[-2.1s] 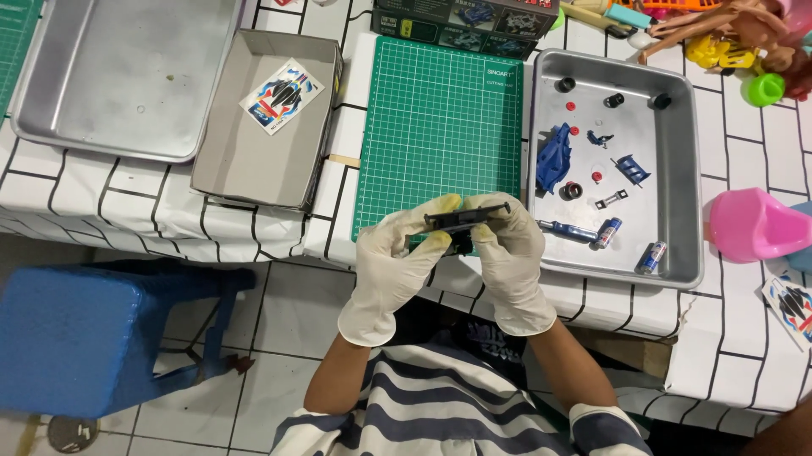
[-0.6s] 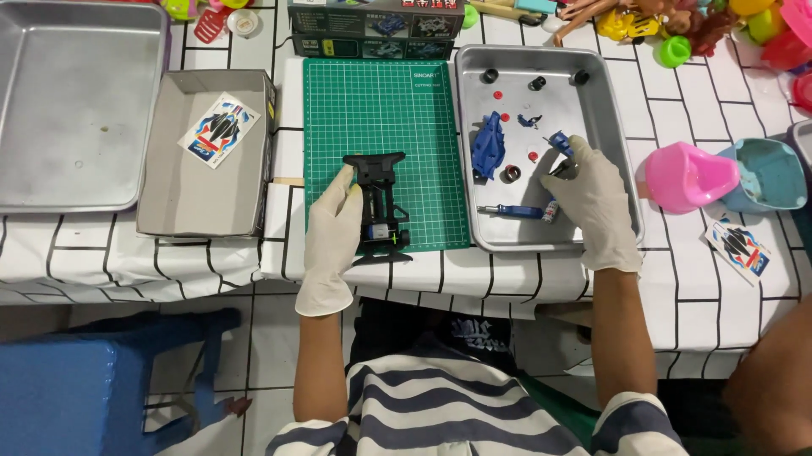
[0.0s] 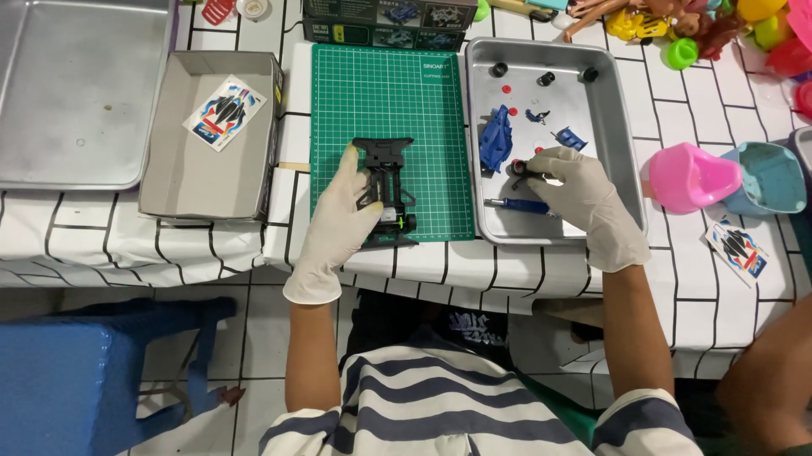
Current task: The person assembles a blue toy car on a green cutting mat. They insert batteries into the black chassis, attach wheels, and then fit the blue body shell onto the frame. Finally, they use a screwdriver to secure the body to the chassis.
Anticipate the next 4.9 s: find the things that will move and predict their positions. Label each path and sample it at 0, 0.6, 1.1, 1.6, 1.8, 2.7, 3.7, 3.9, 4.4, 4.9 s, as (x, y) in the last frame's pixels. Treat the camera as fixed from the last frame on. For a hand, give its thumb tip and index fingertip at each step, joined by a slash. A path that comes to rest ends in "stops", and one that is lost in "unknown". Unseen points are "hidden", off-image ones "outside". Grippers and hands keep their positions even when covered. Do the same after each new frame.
black toy car chassis: (384, 190) (405, 182) (407, 185) (407, 190) (405, 191) (406, 188) (389, 185) (386, 183) (396, 184) (399, 182)
small black bracket with metal contacts: (533, 174) (459, 178) (407, 190) hidden hidden hidden hidden hidden hidden hidden
left hand: (369, 209)/(345, 149) (403, 202)/(378, 143) (410, 211)/(401, 154) (405, 218)/(393, 166) (412, 219)/(401, 164) (397, 208)/(383, 158) (391, 179)/(380, 161) (389, 176)/(373, 160) (397, 171)/(384, 155) (389, 167)/(382, 144)
right hand: (540, 188)/(530, 163) (458, 186)/(463, 165) (420, 185)/(407, 177) (410, 197)/(407, 181) (404, 194)/(405, 182) (427, 186)/(423, 171) (537, 206)/(539, 186) (534, 204)/(535, 189) (526, 209)/(531, 192) (534, 206)/(536, 189)

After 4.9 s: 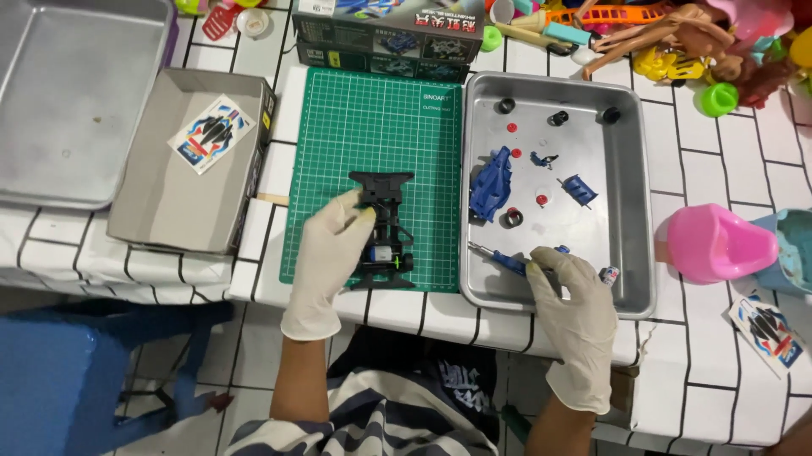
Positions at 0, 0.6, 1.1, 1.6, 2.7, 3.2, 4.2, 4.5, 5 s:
blue plastic rear wing: (579, 190) (579, 190) (583, 187) (597, 193) (576, 226) stops
thin metal axle: hidden hidden (565, 180) (574, 192) (585, 169) hidden hidden hidden (594, 140)
black toy wheel: (610, 115) (610, 115) (610, 115) (610, 115) (610, 115) (610, 115) (605, 132) (603, 138) (610, 138)
blue and silver AA battery: (565, 259) (565, 259) (565, 259) (565, 259) (599, 279) stops
left hand: (369, 215)/(366, 188) (360, 220)/(358, 185) (368, 226)/(354, 185) (374, 232)/(357, 183) (367, 227)/(358, 207) (375, 236)/(368, 216) (358, 239)/(360, 215) stops
right hand: (530, 268)/(533, 249) (542, 258)/(541, 241) (584, 203)/(587, 176) (584, 217)/(595, 178) (585, 176)/(577, 168) (591, 157)/(580, 153) (621, 122)/(610, 113) (627, 115)/(610, 102) (609, 143)/(595, 122)

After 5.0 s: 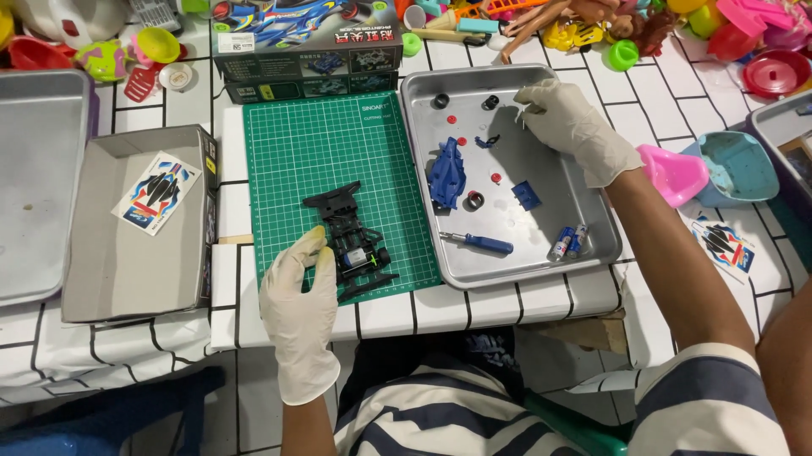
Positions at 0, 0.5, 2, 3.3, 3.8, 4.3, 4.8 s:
black toy wheel: (473, 200) (473, 200) (486, 204) (484, 202) (478, 215) stops
right hand: (534, 114)/(517, 98) (539, 119)/(526, 113) (492, 209)/(477, 194) (491, 214)/(472, 196) (477, 225)/(464, 206) (482, 228)/(461, 215) (485, 222)/(467, 210)

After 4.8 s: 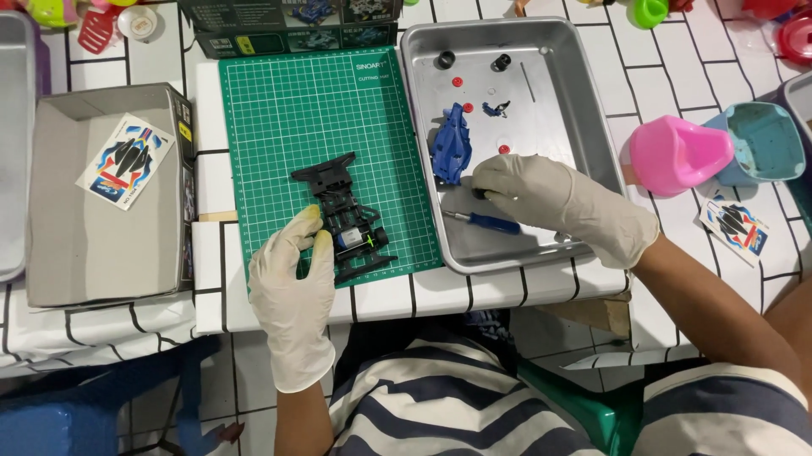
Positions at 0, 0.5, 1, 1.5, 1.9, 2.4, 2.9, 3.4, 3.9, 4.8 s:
black toy wheel: (480, 193) (480, 192) (479, 192) (476, 194) (476, 194) (478, 192) (488, 172) (484, 175) (478, 181) (478, 181)
right hand: (490, 199)/(471, 185) (484, 200)/(469, 187) (490, 199)/(470, 185) (489, 198)/(475, 195) (486, 206)/(474, 205) (478, 196)/(456, 174) (496, 166)/(474, 156) (491, 176)/(477, 135) (523, 65)/(505, 53) (504, 77)/(498, 72)

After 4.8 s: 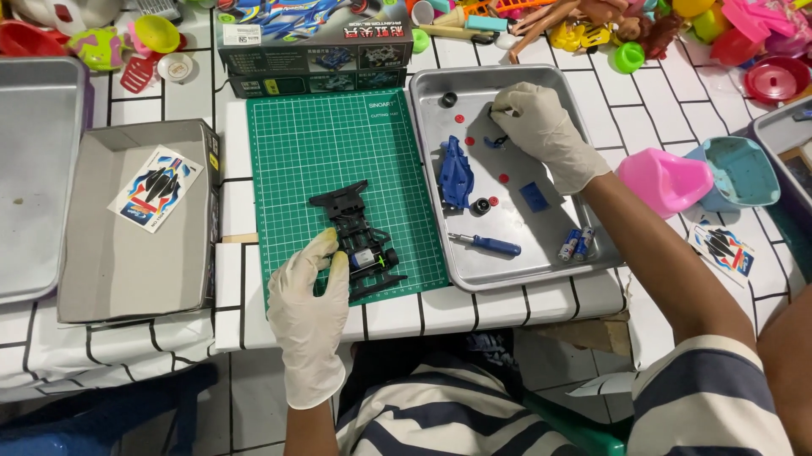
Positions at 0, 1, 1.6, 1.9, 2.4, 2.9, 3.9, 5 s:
right hand: (501, 115)/(495, 111) (458, 91)/(450, 89) (458, 90)/(449, 86) (458, 92)/(450, 88) (455, 97)/(448, 93) (460, 110)/(449, 100) (462, 107)/(454, 111) (456, 103)/(441, 89)

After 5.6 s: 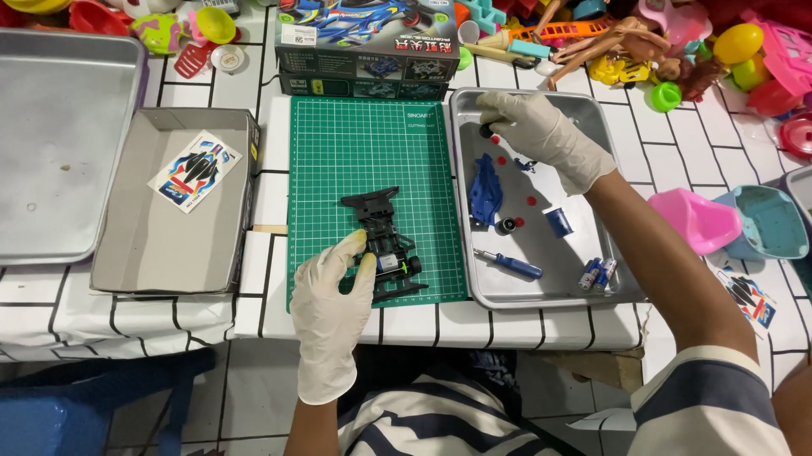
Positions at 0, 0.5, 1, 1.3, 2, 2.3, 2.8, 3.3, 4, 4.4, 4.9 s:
thin metal axle: hidden hidden hidden hidden hidden (552, 135) (522, 112) hidden hidden hidden hidden
black toy wheel: (487, 129) (486, 132) (487, 134) (486, 130) (492, 131) (492, 131) (492, 131) (492, 131) (478, 247) (445, 282) (455, 305)
left hand: (373, 258)/(362, 240) (370, 258)/(364, 238) (371, 255)/(363, 232) (370, 257)/(364, 238) (371, 259)/(366, 236) (376, 259)/(366, 239) (374, 258)/(364, 239) (371, 259)/(364, 236) (449, 291)/(439, 273) (461, 280)/(457, 271) (471, 303)/(451, 278)
right hand: (494, 128)/(480, 102) (499, 119)/(481, 107) (510, 129)/(479, 114) (499, 130)/(473, 105) (547, 110)/(543, 100) (558, 145)/(558, 141) (533, 127)/(530, 120) (513, 125)/(493, 105) (479, 254)/(494, 215) (471, 317)/(472, 272) (503, 311)/(481, 291)

